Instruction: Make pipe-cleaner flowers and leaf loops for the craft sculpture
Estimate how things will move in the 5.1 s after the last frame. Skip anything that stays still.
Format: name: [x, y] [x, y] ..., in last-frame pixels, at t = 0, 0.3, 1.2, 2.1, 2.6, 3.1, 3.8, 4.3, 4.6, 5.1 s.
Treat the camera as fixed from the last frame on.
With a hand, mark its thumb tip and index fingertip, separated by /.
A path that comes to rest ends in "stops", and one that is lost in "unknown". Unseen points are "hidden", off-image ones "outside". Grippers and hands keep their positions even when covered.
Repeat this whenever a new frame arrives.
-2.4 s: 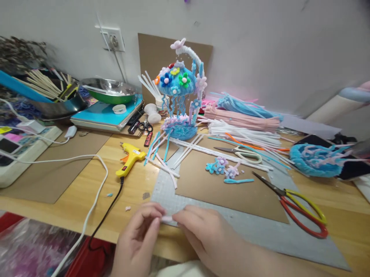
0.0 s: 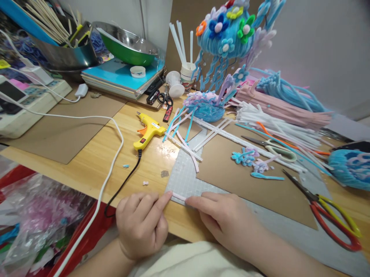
short pale pink pipe cleaner: [182, 199] [183, 198] hidden [205, 203] [276, 182] [281, 176] [288, 193] [262, 189] [213, 202] [184, 196]
left hand: [159, 209]/[171, 193] [159, 209]/[171, 192] [160, 210]/[166, 202] [180, 210]/[191, 196] [291, 186]/[269, 188] [299, 179]/[282, 179] [294, 184]/[281, 182] [261, 178]/[253, 175] [206, 193]/[202, 190] [152, 197]/[159, 191]
right hand: [202, 209]/[186, 208] [201, 212]/[190, 210] [174, 212]/[182, 213] [213, 184]/[206, 190] [281, 184]/[266, 185] [284, 177]/[278, 182] [290, 178]/[280, 188] [262, 199]/[259, 200] [220, 211]/[218, 217] [196, 201]/[192, 206]

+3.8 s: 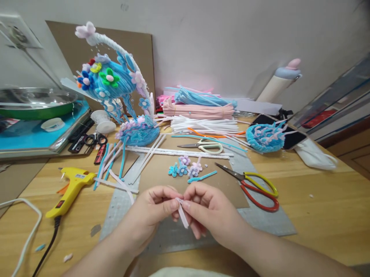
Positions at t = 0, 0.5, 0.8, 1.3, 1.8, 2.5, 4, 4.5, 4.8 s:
short pale pink pipe cleaner: [183, 213] [160, 221] [117, 262] [116, 255] [115, 257] [113, 259] [189, 206] [193, 215] [196, 221]
left hand: [183, 202]/[182, 201] [150, 214]/[146, 212] [99, 261]/[95, 260] outside/[73, 272] outside/[99, 262] outside/[99, 263] [188, 211]/[192, 209] [187, 219]/[189, 220] [182, 214]/[182, 224]
right hand: [178, 199]/[185, 206] [165, 230]/[166, 231] [131, 267]/[131, 274] [129, 254]/[126, 263] [128, 254]/[129, 264] [130, 255]/[127, 264] [194, 213]/[195, 212] [195, 219]/[195, 219] [191, 220]/[198, 228]

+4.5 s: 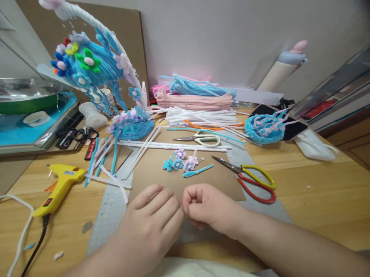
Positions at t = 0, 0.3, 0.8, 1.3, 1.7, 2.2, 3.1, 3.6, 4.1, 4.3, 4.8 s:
short pale pink pipe cleaner: [186, 211] [189, 217] [194, 228] [193, 212] [174, 215] [182, 215] [178, 196] [183, 219] [185, 220] [185, 219] [186, 213]
left hand: [179, 215]/[182, 216] [175, 210]/[175, 220] [177, 215]/[180, 219] [178, 214]/[178, 220] [172, 217]/[174, 225] [177, 214]/[174, 223] [175, 199]/[175, 200] [181, 203]/[178, 205] [185, 210]/[178, 209] [186, 209]/[178, 210] [186, 202]/[179, 207]
right hand: [188, 215]/[188, 215] [184, 217]/[191, 224] [184, 209]/[186, 218] [186, 217]/[190, 217] [185, 217]/[189, 225] [181, 216]/[185, 220] [179, 201]/[184, 203] [174, 202]/[181, 208] [176, 210]/[182, 210] [175, 208]/[181, 209] [175, 201]/[183, 205]

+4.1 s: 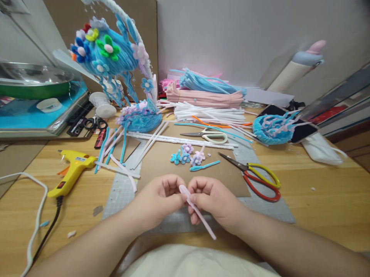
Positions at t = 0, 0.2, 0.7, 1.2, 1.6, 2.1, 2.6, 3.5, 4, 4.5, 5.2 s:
short pale pink pipe cleaner: [194, 208] [195, 207] [196, 202] [195, 200] [197, 203] [194, 189] [194, 194] [191, 192] [191, 193] [191, 194] [189, 187]
left hand: [195, 198]/[188, 198] [196, 197]/[188, 198] [196, 192]/[189, 196] [198, 194]/[191, 200] [197, 190]/[189, 194] [190, 181]/[186, 179] [188, 183]/[184, 182] [192, 196]/[193, 181] [191, 191]/[192, 180] [192, 197]/[192, 187] [181, 174]/[183, 174]
right hand: [186, 198]/[190, 199] [185, 196]/[190, 198] [185, 190]/[191, 195] [184, 190]/[191, 195] [186, 190]/[193, 195] [189, 187]/[195, 197] [192, 193]/[197, 201] [191, 194]/[195, 205] [191, 196]/[197, 207] [191, 198]/[196, 208] [188, 191]/[195, 200]

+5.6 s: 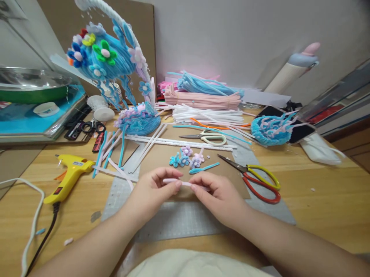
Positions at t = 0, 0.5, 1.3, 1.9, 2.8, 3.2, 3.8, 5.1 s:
short pale pink pipe cleaner: [186, 184] [186, 185] [188, 191] [188, 193] [186, 188] [179, 191] [187, 186] [192, 193]
left hand: [184, 181]/[181, 178] [185, 184]/[181, 187] [187, 191]/[183, 197] [189, 193]/[183, 197] [185, 186]/[179, 194] [188, 191]/[182, 195] [186, 184]/[184, 176] [189, 193]/[190, 180]
right hand: [191, 186]/[187, 191] [191, 186]/[187, 190] [192, 190]/[195, 193] [201, 192]/[196, 196] [193, 188]/[192, 196] [191, 195]/[185, 193] [189, 189]/[192, 193] [189, 190]/[195, 198]

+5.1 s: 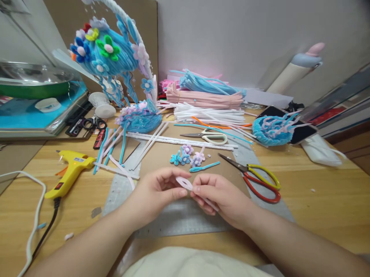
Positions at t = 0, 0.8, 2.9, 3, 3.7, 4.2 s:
short pale pink pipe cleaner: [193, 190] [206, 173] [205, 178] stops
left hand: [190, 191]/[191, 178] [182, 210]/[189, 206] [164, 167]/[163, 166] [164, 166]/[162, 165] stops
right hand: [190, 187]/[195, 196] [210, 168]/[205, 167] unknown

